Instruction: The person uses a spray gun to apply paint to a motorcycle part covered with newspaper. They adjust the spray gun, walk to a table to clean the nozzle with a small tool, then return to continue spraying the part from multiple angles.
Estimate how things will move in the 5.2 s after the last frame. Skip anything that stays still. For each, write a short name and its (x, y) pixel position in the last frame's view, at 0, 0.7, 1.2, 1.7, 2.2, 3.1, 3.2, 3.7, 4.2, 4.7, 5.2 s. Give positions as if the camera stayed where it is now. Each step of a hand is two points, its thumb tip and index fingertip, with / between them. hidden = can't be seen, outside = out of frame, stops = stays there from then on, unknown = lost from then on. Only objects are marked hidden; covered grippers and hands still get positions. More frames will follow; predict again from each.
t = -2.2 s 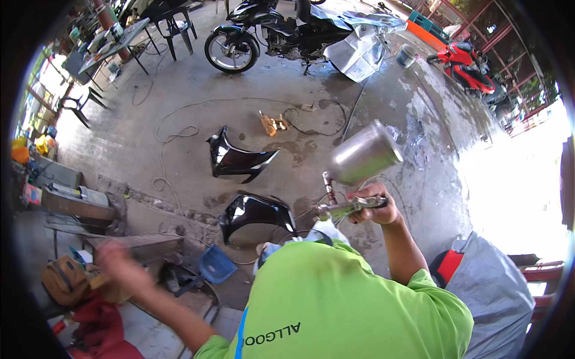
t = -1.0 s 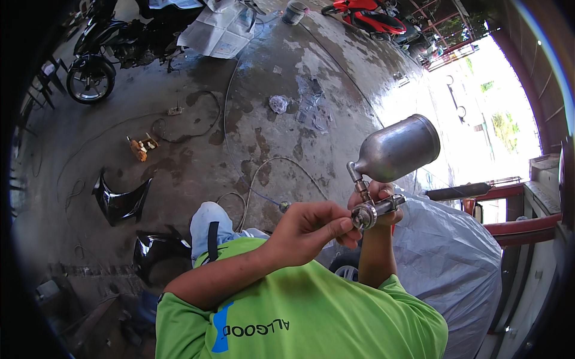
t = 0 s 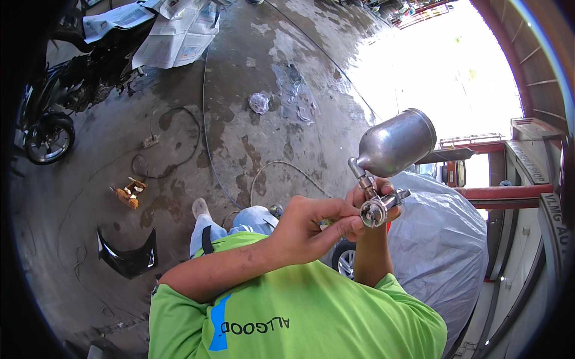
metal spray gun with paint cup: (386, 202) (350, 107) (345, 70) (331, 45) (273, 9) (231, 9) (228, 11) (219, 10) (218, 10) stops
round metal nozzle cap: (373, 213) (331, 95) (327, 61) (317, 37) (264, 3) (226, 6) (222, 8) (214, 6) (214, 6) (213, 4) (215, 1)
blue air hose: (205, 130) (205, 130) (205, 130) (205, 130) (207, 57) (197, 81) (197, 80) (197, 78) (198, 74) (231, 58) (229, 54)
left hand: (356, 222)/(358, 221) (260, 81)/(287, 93) (234, 68)/(226, 70) (246, 34)/(243, 35) (268, 38)/(270, 40) (232, 34)/(234, 34) (230, 32)/(232, 32) (218, 33)/(220, 32) (216, 32)/(216, 34) (217, 29)/(216, 33) (220, 25)/(223, 28)
right hand: (396, 212)/(387, 187) (360, 114)/(350, 105) (344, 71)/(340, 67) (329, 42)/(330, 43) (268, 7)/(269, 5) (228, 9)/(229, 7) (223, 10)/(225, 8) (215, 9)/(217, 8) (214, 9)/(217, 7) (212, 7)/(215, 5) (215, 4)/(217, 3)

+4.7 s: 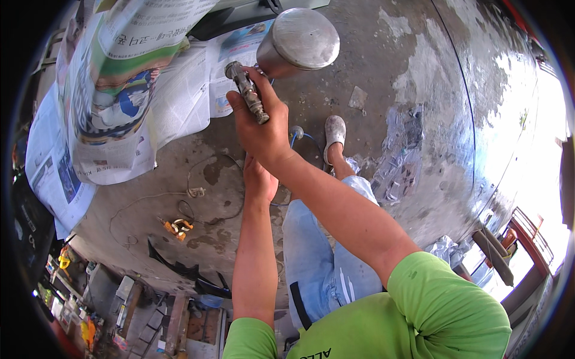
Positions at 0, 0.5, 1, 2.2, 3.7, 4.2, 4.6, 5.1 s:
metal spray gun with paint cup: (248, 92) (246, 101) (258, 107) (239, 96) (307, 73) (336, 49) (352, 38) (372, 19)
round metal nozzle cap: (234, 70) (232, 76) (234, 66) (208, 59) (284, 43) (322, 26) (339, 19) (362, 7)
blue air hose: (310, 138) (305, 151) (317, 165) (300, 148) (265, 134) (274, 129) stops
left hand: (262, 143)/(266, 130) (265, 151)/(276, 147) (271, 161)/(279, 153) (261, 157)/(262, 148) (287, 128)/(292, 118) (301, 196)/(300, 192) (315, 223)/(314, 220) (322, 219)/(322, 217)
right hand: (229, 96)/(245, 71) (226, 107)/(240, 78) (229, 114)/(250, 68) (205, 105)/(226, 63) (280, 70)/(303, 48) (319, 43)/(335, 29) (338, 33)/(351, 22) (361, 14)/(370, 10)

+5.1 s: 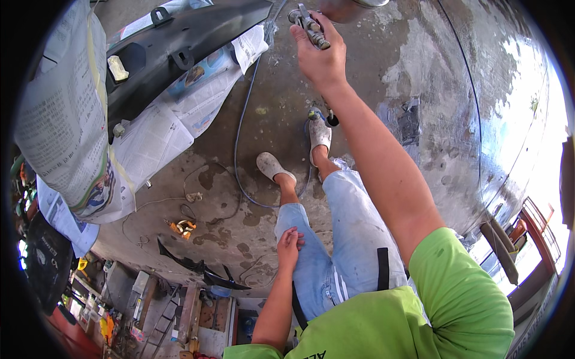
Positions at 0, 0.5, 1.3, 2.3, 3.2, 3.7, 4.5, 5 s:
metal spray gun with paint cup: (311, 28) (277, 50) (180, 146) (177, 90) (162, 39) (154, 15) outside (97, 10)
round metal nozzle cap: (296, 16) (250, 40) (144, 131) (142, 86) hidden hidden outside (82, 21)
blue air hose: (236, 153) (236, 153) (236, 153) (236, 153) (246, 93) (252, 138) outside (278, 31)
left hand: (295, 232)/(297, 228) (297, 232)/(299, 228) (294, 234)/(296, 230) (284, 230)/(286, 227) (304, 147)/(294, 132) (365, 136)/(344, 132) (360, 0)/outside outside
right hand: (294, 27)/(308, 16) (254, 57)/(268, 37) (157, 165)/(161, 123) (150, 114)/(159, 77) (147, 51)/(147, 40) (147, 13)/(139, 20) outside (90, 12)/(86, 22)

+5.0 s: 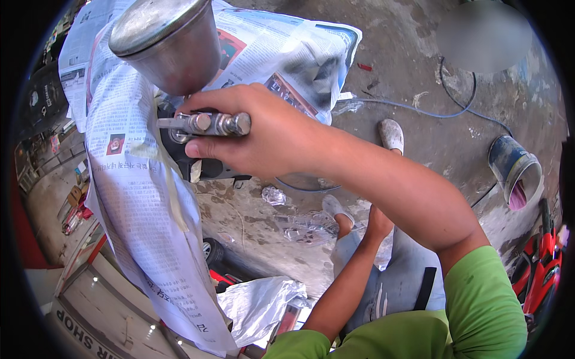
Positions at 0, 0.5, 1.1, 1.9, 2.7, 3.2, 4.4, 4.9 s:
metal spray gun with paint cup: (203, 123) (212, 144) (219, 169) (343, 191) outside outside outside outside
round metal nozzle cap: (178, 134) hidden hidden (278, 191) outside outside outside outside
blue air hose: (310, 189) (281, 194) stops
left hand: (398, 200)/(394, 186) (397, 190)/(397, 181) (405, 191)/(405, 181) (352, 227)/(344, 210) outside outside outside outside
right hand: (191, 152)/(184, 115) (208, 178)/(192, 142) (222, 192)/(197, 159) (337, 224)/(313, 167) outside outside outside outside

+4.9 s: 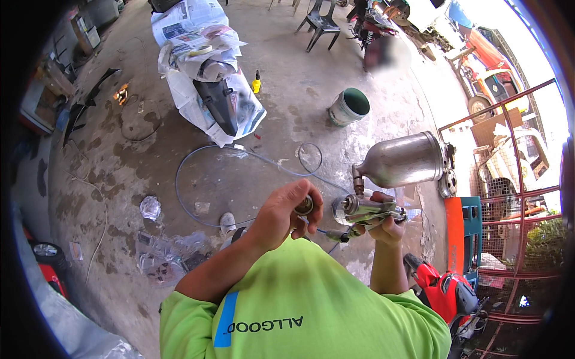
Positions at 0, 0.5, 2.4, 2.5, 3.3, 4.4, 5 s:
metal spray gun with paint cup: (370, 210) (363, 229) (304, 233) (302, 228) (153, 239) (70, 122) (79, 87)
round metal nozzle cap: (304, 206) hidden (239, 231) (239, 232) hidden hidden (74, 135)
left hand: (307, 186)/(320, 198) (320, 220)/(323, 219) (254, 218)/(253, 212) (255, 223)/(252, 216) (133, 232)/(142, 247) (89, 146)/(94, 154) (73, 130)/(75, 133)
right hand: (392, 224)/(372, 192) (379, 244)/(359, 211) (311, 240)/(301, 218) (305, 239)/(295, 218) (193, 240)/(175, 214) (92, 142)/(83, 133) (88, 105)/(88, 98)

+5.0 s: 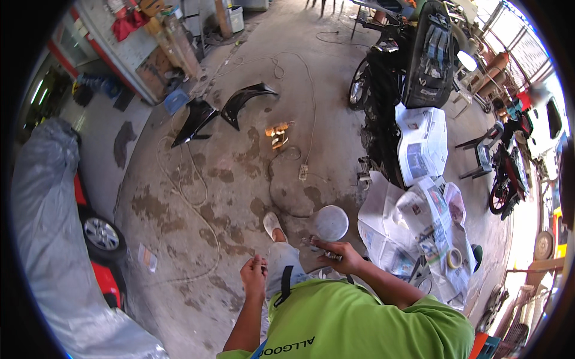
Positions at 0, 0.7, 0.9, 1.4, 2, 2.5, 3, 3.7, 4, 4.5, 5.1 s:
metal spray gun with paint cup: (327, 250) (315, 116) (321, 105) (332, 97) (333, 94) hidden hidden hidden hidden hidden hidden
round metal nozzle cap: (263, 267) (238, 142) (260, 139) hidden hidden outside outside outside outside outside outside
left hand: (256, 253)/(263, 260) (243, 141)/(244, 139) (259, 136)/(261, 137) (264, 118)/(263, 123) (237, 78)/(236, 84) outside (263, 12)/(259, 12) outside outside outside outside
right hand: (318, 260)/(314, 242) (313, 131)/(320, 127) (319, 118)/(324, 117) (329, 105)/(333, 107) (324, 107)/(326, 111) (320, 32)/(322, 36) (334, 17)/(336, 20) outside/(345, 2) (356, 0)/(359, 3) (370, 3)/(371, 4) (384, 7)/(385, 8)

